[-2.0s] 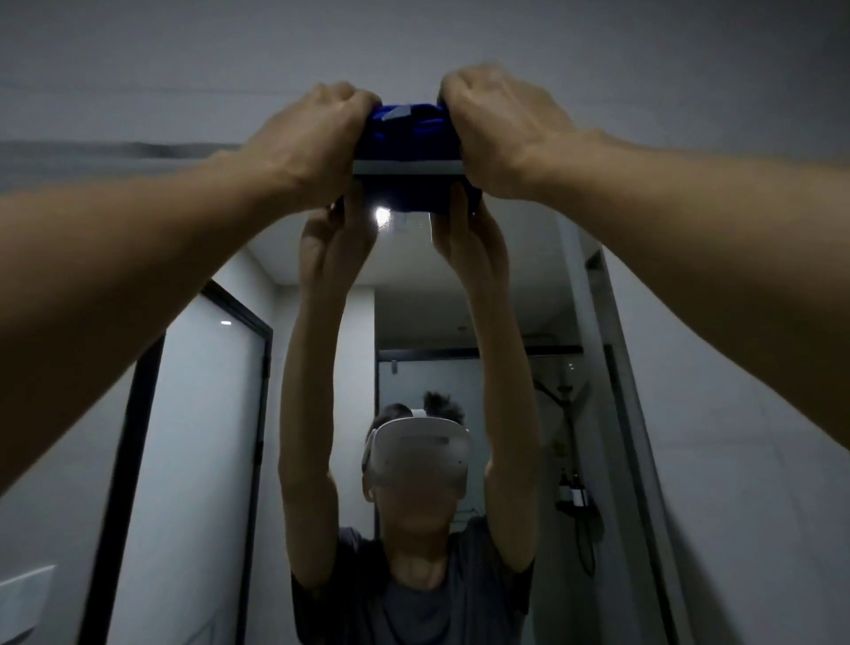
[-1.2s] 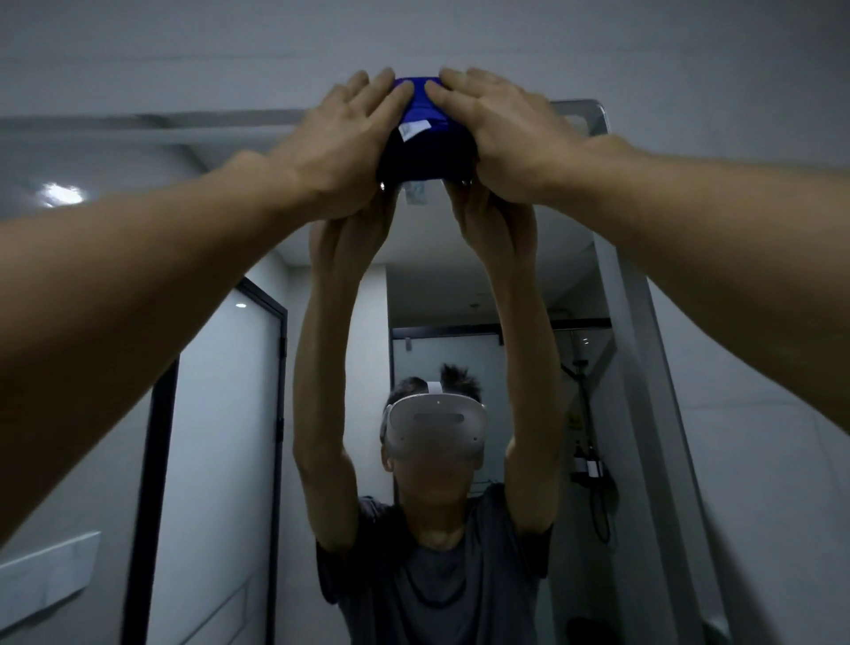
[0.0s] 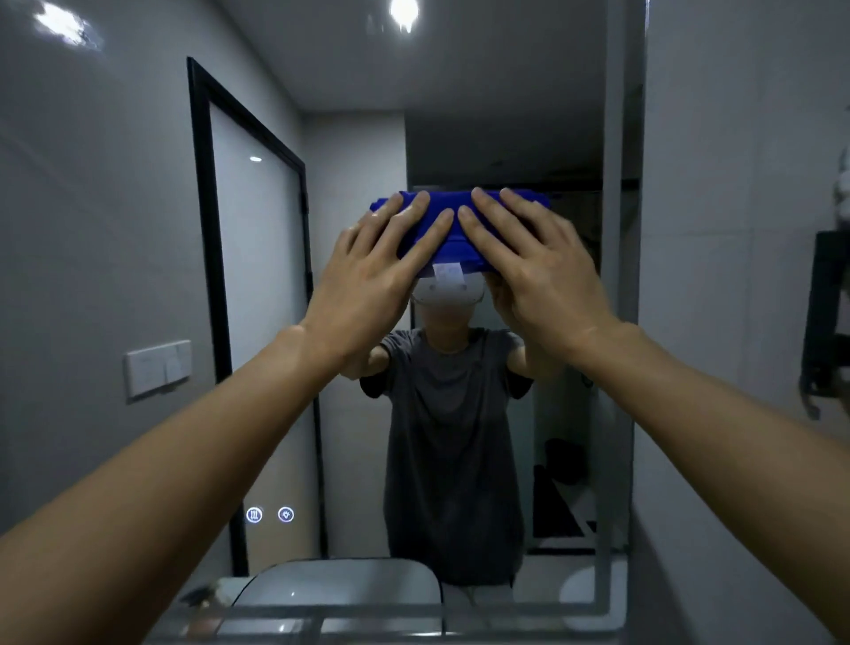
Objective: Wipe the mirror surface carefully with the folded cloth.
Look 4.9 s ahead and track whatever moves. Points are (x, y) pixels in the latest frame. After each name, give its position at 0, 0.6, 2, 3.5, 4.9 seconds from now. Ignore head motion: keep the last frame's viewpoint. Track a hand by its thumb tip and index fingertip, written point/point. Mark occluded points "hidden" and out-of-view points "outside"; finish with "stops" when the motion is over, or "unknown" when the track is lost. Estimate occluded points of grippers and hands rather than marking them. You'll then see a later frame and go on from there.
folded blue cloth: (454, 229) (453, 450) outside outside (327, 274)
left hand: (411, 274)/(436, 212) (404, 487)/(429, 436) outside/(414, 643) outside (272, 318)/(293, 253)
right hand: (500, 271)/(475, 206) (497, 481)/(468, 433) outside/(431, 644) outside (376, 299)/(354, 243)

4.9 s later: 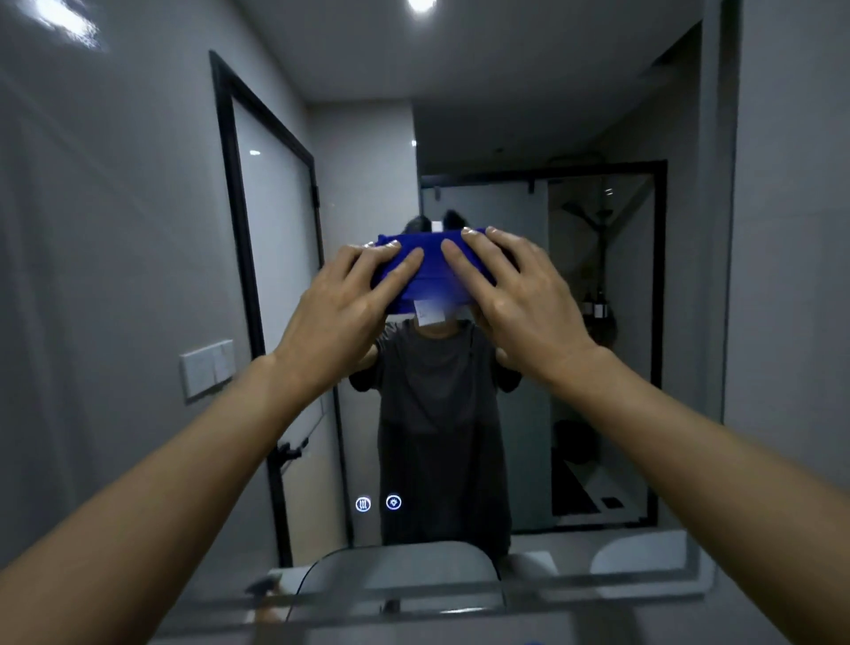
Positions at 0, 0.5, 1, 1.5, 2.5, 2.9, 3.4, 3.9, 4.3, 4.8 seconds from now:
folded blue cloth: (434, 270) (441, 418) (440, 557) (432, 629) (277, 101) outside outside (295, 72) (301, 212) (316, 348)
left hand: (377, 315)/(402, 251) (374, 458)/(408, 399) (386, 614)/(413, 544) outside/(415, 635) (217, 146)/(242, 65) outside (282, 9)/outside (269, 116)/(263, 25) (260, 243)/(269, 181) (275, 385)/(288, 323)
right hand: (481, 292)/(463, 239) (492, 438)/(465, 388) (486, 587)/(462, 530) outside/(455, 617) (342, 128)/(311, 51) outside outside (343, 97)/(313, 21) (356, 241)/(334, 182) (367, 362)/(344, 323)

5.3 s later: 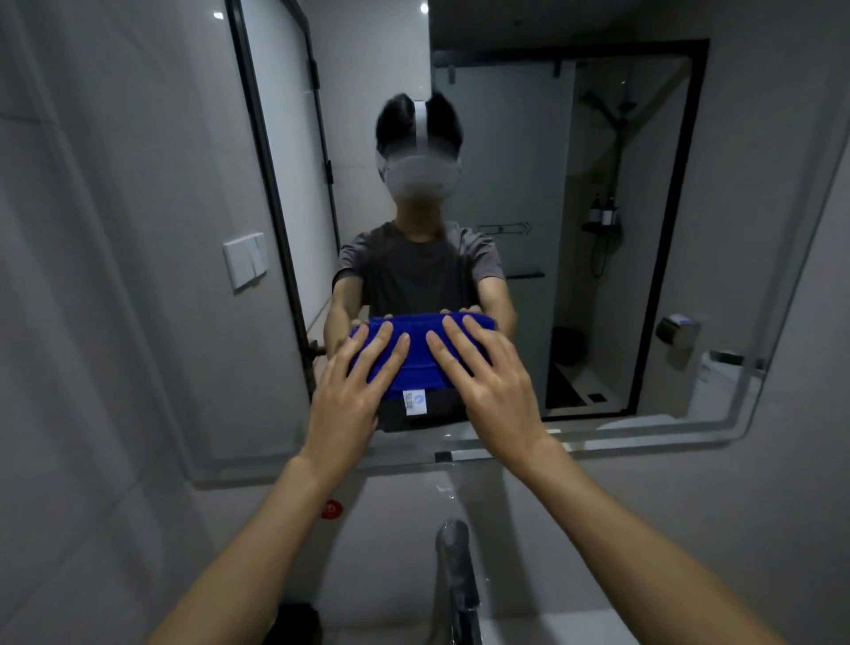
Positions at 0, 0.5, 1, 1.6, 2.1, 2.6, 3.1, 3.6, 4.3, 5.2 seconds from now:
folded blue cloth: (418, 355) (416, 457) (415, 493) (290, 59) outside outside outside (286, 150) (320, 389) (304, 485)
left hand: (366, 389)/(395, 334) (375, 510)/(401, 440) (369, 549)/(400, 484) (242, 88)/(249, 21) outside outside outside (237, 195)/(243, 119) (283, 433)/(288, 370) (260, 540)/(295, 484)
right hand: (461, 362)/(442, 328) (459, 477)/(437, 435) (457, 532)/(432, 485) (380, 115)/(325, 9) outside outside outside (359, 171)/(322, 115) (372, 411)/(346, 363) (352, 494)/(313, 449)

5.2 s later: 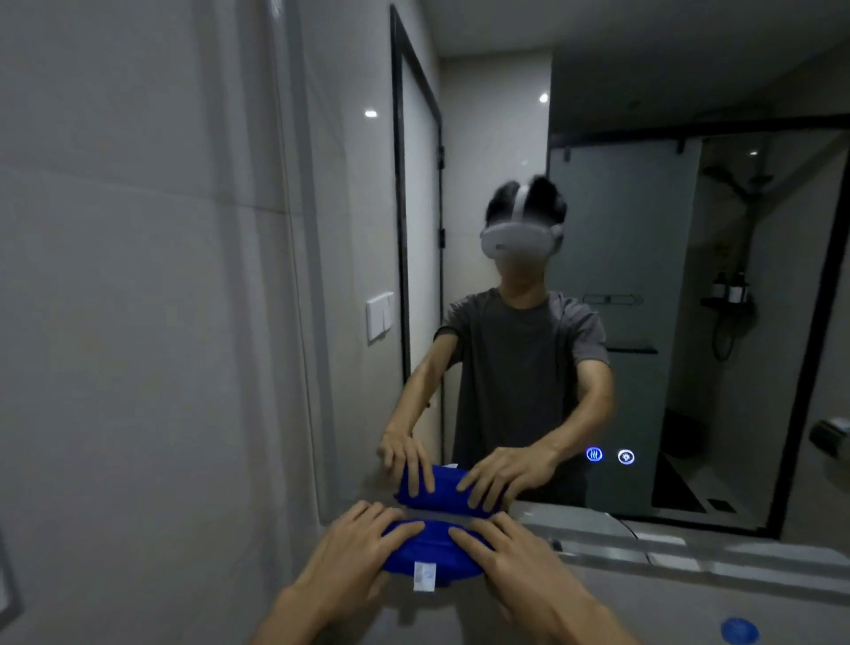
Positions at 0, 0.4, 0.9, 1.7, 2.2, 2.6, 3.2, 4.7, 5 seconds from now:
folded blue cloth: (433, 549) (391, 237) outside outside (385, 110) (384, 279) (383, 442) (347, 123) outside
left hand: (389, 596)/(423, 546) (340, 263)/(363, 216) outside outside (342, 152)/(357, 73) (330, 319)/(352, 254) (345, 482)/(357, 423) (307, 156)/(315, 82) outside
right hand: (480, 570)/(444, 513) (435, 253)/(403, 193) outside outside (431, 134)/(396, 64) (424, 316)/(399, 257) (420, 466)/(396, 422) (404, 170)/(363, 84) outside

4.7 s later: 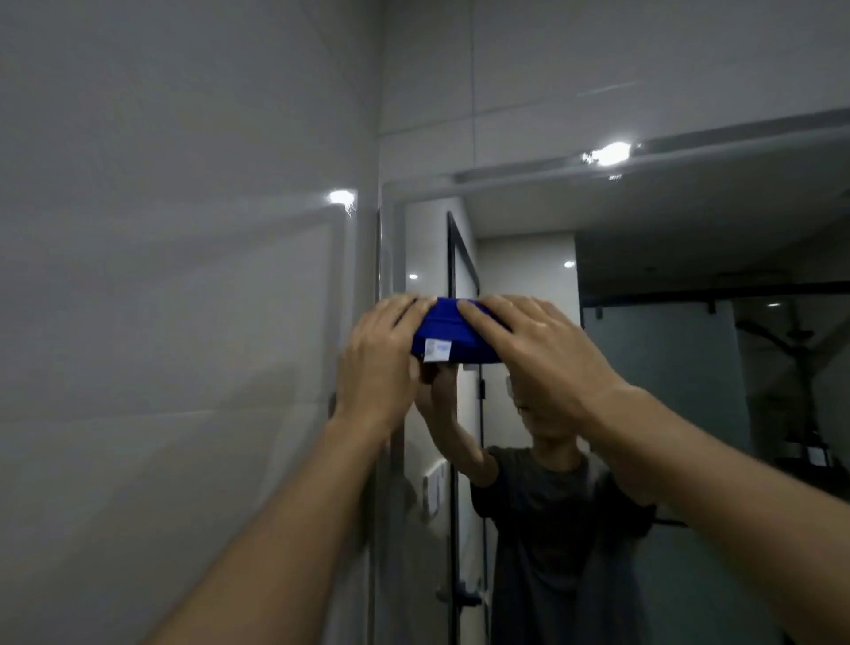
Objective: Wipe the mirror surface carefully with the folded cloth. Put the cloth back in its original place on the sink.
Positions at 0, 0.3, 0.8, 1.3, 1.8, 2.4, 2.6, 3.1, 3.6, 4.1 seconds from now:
folded blue cloth: (452, 330) (429, 199) (419, 184) (418, 231) (418, 352) (418, 615) outside outside outside hidden
left hand: (408, 355)/(423, 296) (379, 227)/(397, 166) (383, 205)/(396, 152) (387, 250)/(389, 199) (381, 368)/(387, 311) outside/(370, 578) outside outside outside outside
right hand: (506, 372)/(470, 301) (461, 230)/(440, 168) (439, 210)/(431, 164) (445, 253)/(430, 205) (457, 381)/(432, 330) (460, 642)/(431, 590) outside outside outside unknown

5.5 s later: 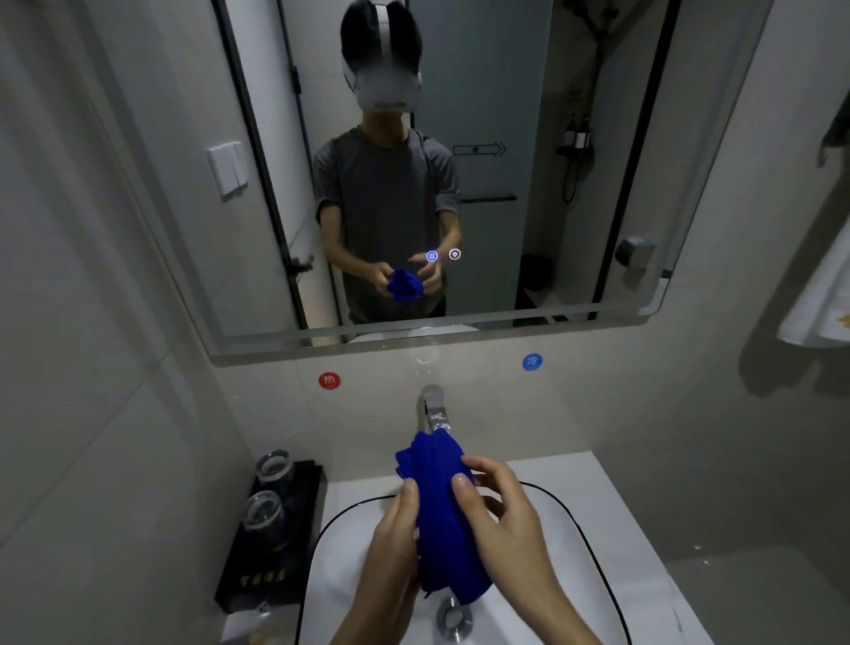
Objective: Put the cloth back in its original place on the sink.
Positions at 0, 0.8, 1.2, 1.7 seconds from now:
folded blue cloth: (442, 512) (417, 534) (281, 636) outside
left hand: (420, 471)/(437, 474) (367, 502)/(376, 492) (225, 585)/(244, 604) outside
right hand: (459, 476)/(460, 459) (473, 489)/(453, 488) (329, 580)/(326, 563) outside

